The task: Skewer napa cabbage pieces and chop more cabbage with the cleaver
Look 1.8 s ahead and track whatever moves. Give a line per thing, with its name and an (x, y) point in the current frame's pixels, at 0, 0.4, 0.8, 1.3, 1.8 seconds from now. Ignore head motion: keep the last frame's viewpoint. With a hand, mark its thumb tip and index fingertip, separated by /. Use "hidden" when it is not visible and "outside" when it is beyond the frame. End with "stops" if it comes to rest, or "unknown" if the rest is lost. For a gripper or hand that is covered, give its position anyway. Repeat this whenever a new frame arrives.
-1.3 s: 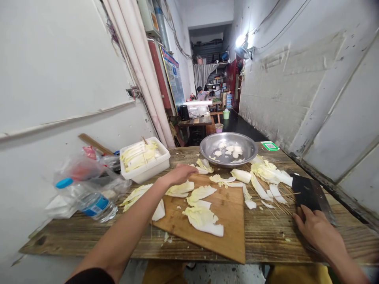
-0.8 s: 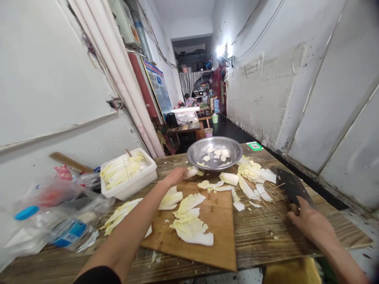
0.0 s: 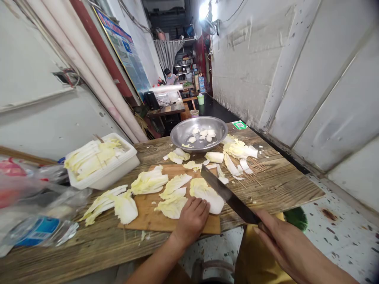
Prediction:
black cleaver: (228, 196) (212, 194) (210, 193) (208, 192) (208, 197)
pale napa cabbage leaf: (207, 194) (206, 199) (206, 200) (205, 198) (205, 202)
right hand: (259, 226)/(248, 219) (242, 214)/(242, 218) (240, 211)/(241, 214) (236, 211)/(236, 212) (229, 214)/(229, 211)

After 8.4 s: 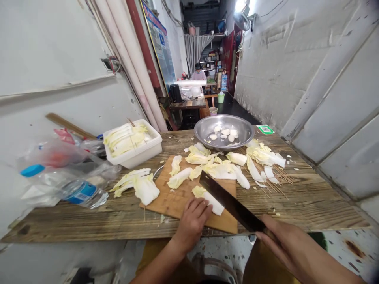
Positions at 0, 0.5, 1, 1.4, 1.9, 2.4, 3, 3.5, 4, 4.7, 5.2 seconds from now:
black cleaver: (230, 203) (220, 199) (215, 196) (243, 181) (245, 194) (251, 194) (246, 194) (234, 196) stops
broad frilly cabbage leaf: (208, 200) (205, 197) (204, 196) (202, 201) (198, 196) stops
thick-ribbed cabbage leaf: (179, 177) (179, 177) (179, 177) (179, 177) (184, 174) (210, 201) (224, 192) stops
left hand: (206, 215)/(215, 208) (208, 211)/(216, 206) (208, 210)/(214, 206) (203, 213)/(210, 209) (181, 181)/(183, 170) (211, 179)/(212, 188) (218, 202)/(222, 196) (218, 201)/(221, 197) (218, 202)/(221, 198) (219, 201)/(221, 199) (221, 201)/(222, 198)
right hand: (259, 232)/(259, 239) (248, 220)/(245, 221) (239, 218)/(237, 219) (267, 208)/(269, 210) (270, 226)/(268, 218) (276, 231)/(271, 226) (272, 227)/(273, 229) (261, 217)/(260, 220) stops

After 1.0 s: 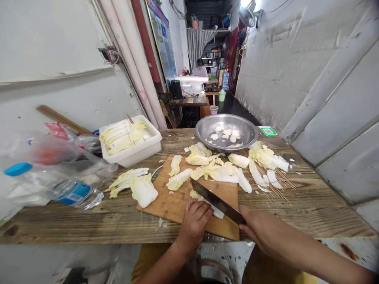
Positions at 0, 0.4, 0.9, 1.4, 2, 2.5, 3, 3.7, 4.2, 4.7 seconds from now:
black cleaver: (217, 202) (247, 187) (248, 200) (255, 200) (250, 201) (237, 202) (239, 201) (238, 201) (238, 200) (227, 199)
thick-ribbed cabbage leaf: (179, 179) (179, 179) (184, 176) (213, 208) (227, 198) (228, 200) (226, 202) (227, 202) (229, 201) (227, 191)
left hand: (210, 217)/(216, 212) (204, 219)/(211, 215) (181, 184)/(183, 172) (214, 184)/(214, 193) (220, 207)/(224, 201) (220, 207)/(223, 202) (220, 207)/(222, 203) (220, 206)/(223, 204) (223, 207)/(224, 203) (223, 204)/(223, 203)
right hand: (243, 227)/(241, 228) (273, 217)/(274, 219) (275, 236)/(272, 227) (281, 241)/(276, 235) (279, 238)/(279, 240) (266, 226)/(265, 229) (267, 222)/(268, 227) (266, 223)/(264, 225) (266, 224)/(266, 227) (258, 226)/(253, 223)

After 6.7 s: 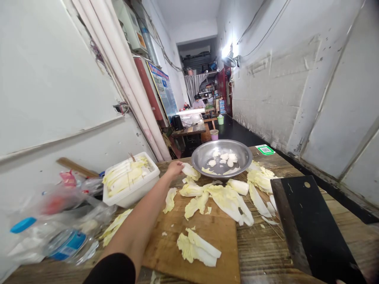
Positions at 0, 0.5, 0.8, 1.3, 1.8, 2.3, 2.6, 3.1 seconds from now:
small white-stemmed cabbage leaf: (191, 170) (204, 206) (220, 228) (214, 224) (216, 228) (216, 230) (217, 231) (219, 233)
left hand: (189, 165)/(187, 163) (213, 194)/(220, 195) (225, 217)/(233, 219) (215, 240)/(219, 232) (211, 241)/(220, 233) (211, 241)/(219, 234) (211, 244)/(220, 237) (214, 244)/(223, 238)

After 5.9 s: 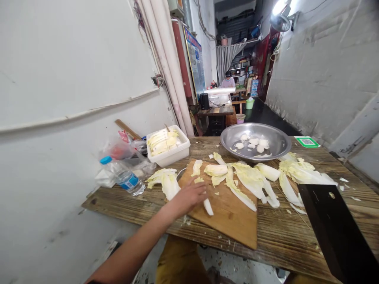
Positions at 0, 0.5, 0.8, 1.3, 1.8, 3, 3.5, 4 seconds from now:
black cleaver: hidden hidden hidden outside (368, 163) (336, 140) stops
broad frilly cabbage leaf: (205, 204) (185, 188) (184, 187) (182, 184) stops
leafy yellow cabbage scraps: (302, 171) (302, 171) (302, 171) (302, 171) (302, 171) (310, 159) (296, 165) (304, 161)
left hand: (204, 197)/(210, 197) (182, 182)/(187, 184) (191, 189)/(198, 190) (222, 212)/(227, 207) stops

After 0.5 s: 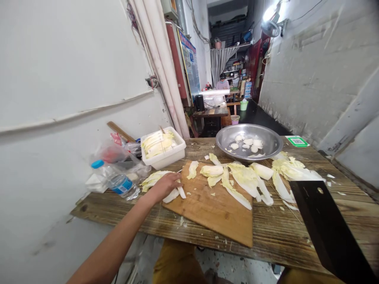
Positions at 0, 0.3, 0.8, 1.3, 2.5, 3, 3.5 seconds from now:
black cleaver: hidden hidden outside (343, 159) (315, 139) stops
leafy yellow cabbage scraps: (293, 168) (293, 168) (293, 168) (293, 168) (296, 156) (285, 163) (291, 159)
left hand: (176, 184)/(181, 186) (185, 191)/(192, 191) (216, 212)/(221, 207) stops

